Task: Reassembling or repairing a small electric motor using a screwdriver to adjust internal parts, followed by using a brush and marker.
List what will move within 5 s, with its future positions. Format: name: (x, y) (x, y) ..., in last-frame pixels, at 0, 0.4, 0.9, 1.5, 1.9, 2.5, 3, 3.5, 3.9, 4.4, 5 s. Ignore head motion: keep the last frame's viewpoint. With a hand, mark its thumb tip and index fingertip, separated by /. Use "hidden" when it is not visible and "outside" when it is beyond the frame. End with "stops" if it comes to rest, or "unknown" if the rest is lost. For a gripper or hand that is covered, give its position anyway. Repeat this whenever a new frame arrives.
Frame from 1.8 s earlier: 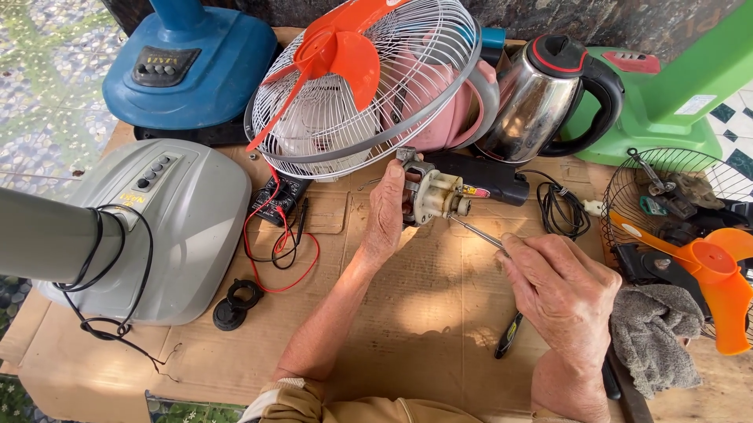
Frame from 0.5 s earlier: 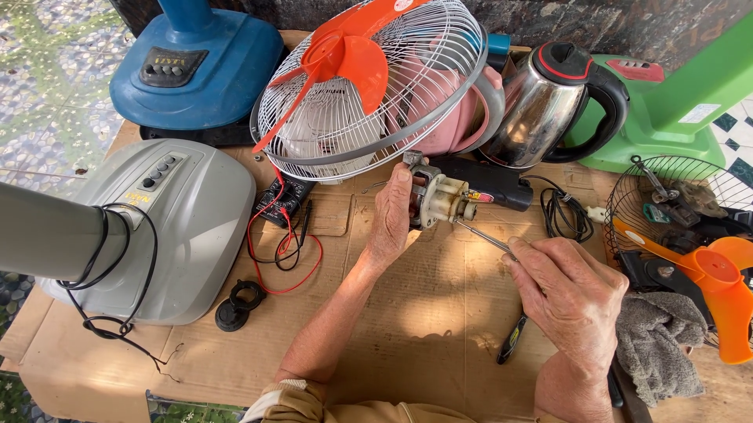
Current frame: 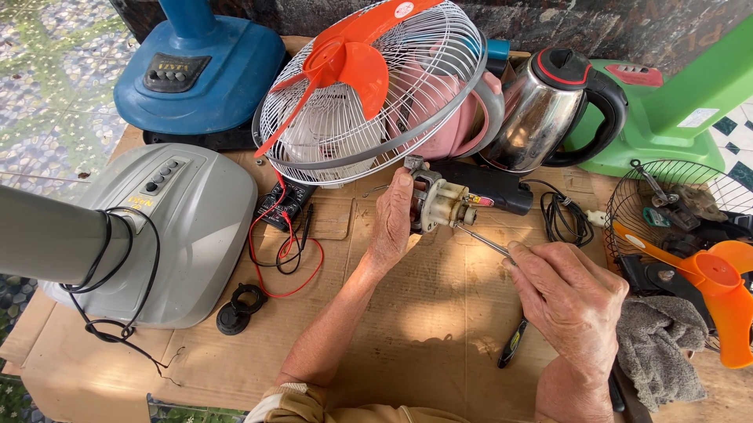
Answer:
small electric motor with cream plastic gearbox: (437, 202) (433, 201) (433, 200) (432, 197) (433, 198) (433, 199) (436, 204) (435, 207) (420, 229) (420, 253) (420, 259)
clear-handled screwdriver: (504, 251) (502, 250) (502, 249) (506, 247) (509, 248) (509, 248) (513, 254) (513, 256) (493, 258) (477, 259) (481, 257)
left hand: (403, 177)/(426, 188) (403, 177)/(420, 195) (401, 176)/(426, 186) (401, 182)/(411, 197) (399, 187)/(408, 148) (397, 189)/(405, 149) (403, 188)/(420, 155) (397, 204)/(411, 154) (379, 204)/(428, 203) (390, 227)/(438, 231) (387, 234)/(431, 229)
right hand: (512, 249)/(510, 249) (507, 252)/(508, 247) (504, 252)/(510, 245) (503, 255)/(515, 244) (504, 262)/(514, 242) (504, 257)/(514, 245) (505, 265)/(519, 246) (510, 271)/(512, 253) (491, 268)/(493, 256) (474, 260)/(481, 263) (482, 259)/(476, 255)

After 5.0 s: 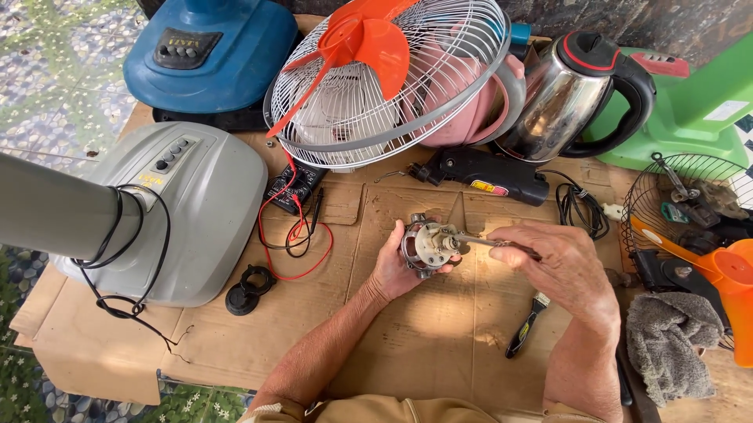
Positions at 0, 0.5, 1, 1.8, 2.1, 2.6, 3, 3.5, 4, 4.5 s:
small electric motor with cream plastic gearbox: (429, 244) (423, 249) (429, 256) (435, 260) (434, 260) (436, 260) (437, 261) (433, 258) (438, 261) (442, 262)
clear-handled screwdriver: (494, 243) (519, 220) (494, 277) (504, 284) (503, 283) (503, 283) (502, 283) (494, 281) (501, 286) (506, 281)
left hand: (397, 218)/(442, 215) (395, 219)/(446, 229) (406, 225)/(448, 235) (410, 231)/(450, 235) (411, 231)/(449, 234) (412, 232)/(451, 237) (412, 233)/(446, 229) (406, 232)/(441, 227) (411, 234)/(440, 231) (416, 238)/(440, 230)
right hand: (495, 245)/(489, 241) (520, 235)/(524, 203) (499, 289)/(503, 270) (517, 297)/(519, 281) (515, 296)/(517, 279) (517, 294)/(518, 279) (505, 302)/(518, 281) (504, 289)/(511, 276) (509, 302)/(514, 285) (519, 287)/(514, 311)

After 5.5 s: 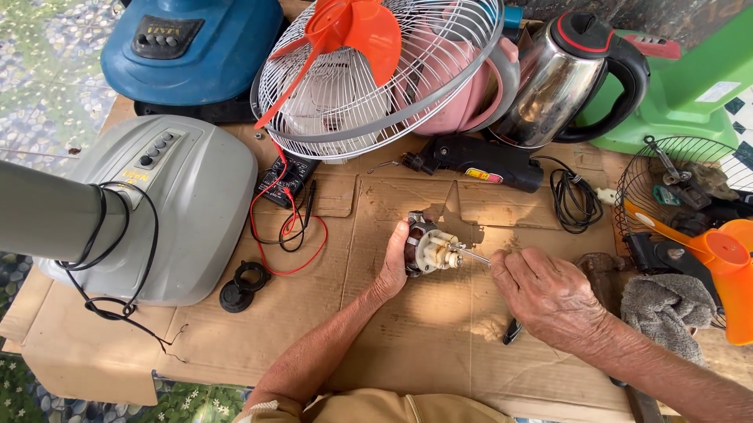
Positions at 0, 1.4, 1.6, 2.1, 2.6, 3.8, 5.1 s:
right hand: (516, 260)/(503, 254) (500, 263)/(505, 257) (500, 259)/(507, 261) (503, 250)/(504, 258) (497, 263)/(501, 253) (511, 269)/(512, 266) (514, 274)/(512, 262)

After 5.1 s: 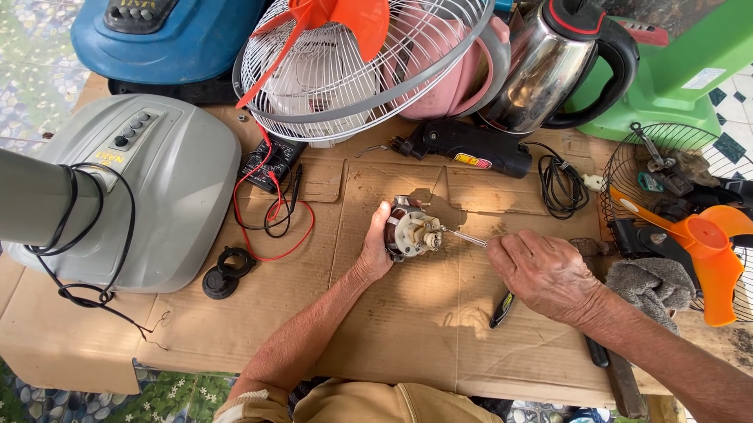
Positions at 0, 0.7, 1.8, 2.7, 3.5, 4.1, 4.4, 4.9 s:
small electric motor with cream plastic gearbox: (411, 231) (419, 236) (417, 234) (406, 223) (403, 220) (397, 224) stops
clear-handled screwdriver: (482, 243) (495, 243) (493, 234) (486, 231) (464, 239) (512, 245) (562, 270) (550, 269)
left hand: (385, 200)/(422, 198) (395, 214)/(424, 204) (390, 210)/(417, 198) (373, 196)/(419, 200) stops
right hand: (501, 258)/(500, 246) (505, 235)/(498, 257) (502, 231)/(508, 251) (493, 242)/(497, 230) (472, 246)/(475, 239) (512, 251)/(521, 245) (554, 275)/(564, 273) (533, 279)/(549, 276)

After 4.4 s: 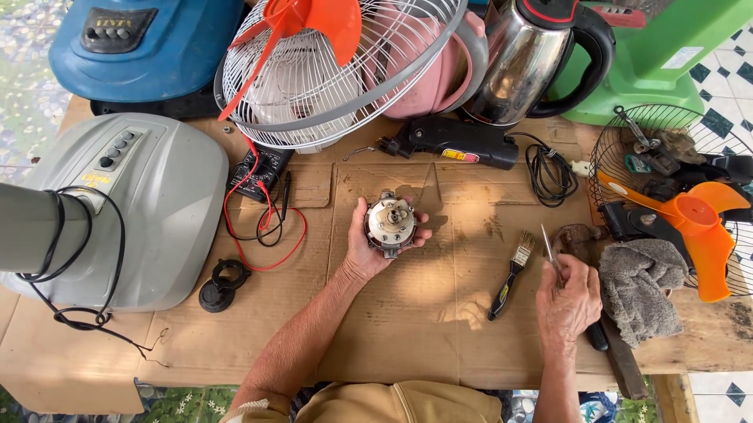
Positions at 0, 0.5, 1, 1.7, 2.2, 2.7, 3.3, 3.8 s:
clear-handled screwdriver: (552, 257) (540, 257) (489, 253) (478, 262) stops
small black-handled paintbrush: (513, 273) (513, 273) (513, 273) (539, 287) (483, 233) (491, 171) (429, 172) (415, 191)
left hand: (360, 196)/(410, 196) (361, 197)/(411, 197) (359, 197)/(409, 198) (358, 193)/(409, 199) (369, 197)/(414, 200) (367, 185)/(408, 177) stops
right hand: (549, 262)/(558, 259) (528, 268)/(544, 264) (488, 259)/(499, 254) (543, 305)/(552, 285) (496, 239)/(490, 213) (521, 168)/(492, 165) (441, 185)/(438, 181) (429, 216)/(428, 212)

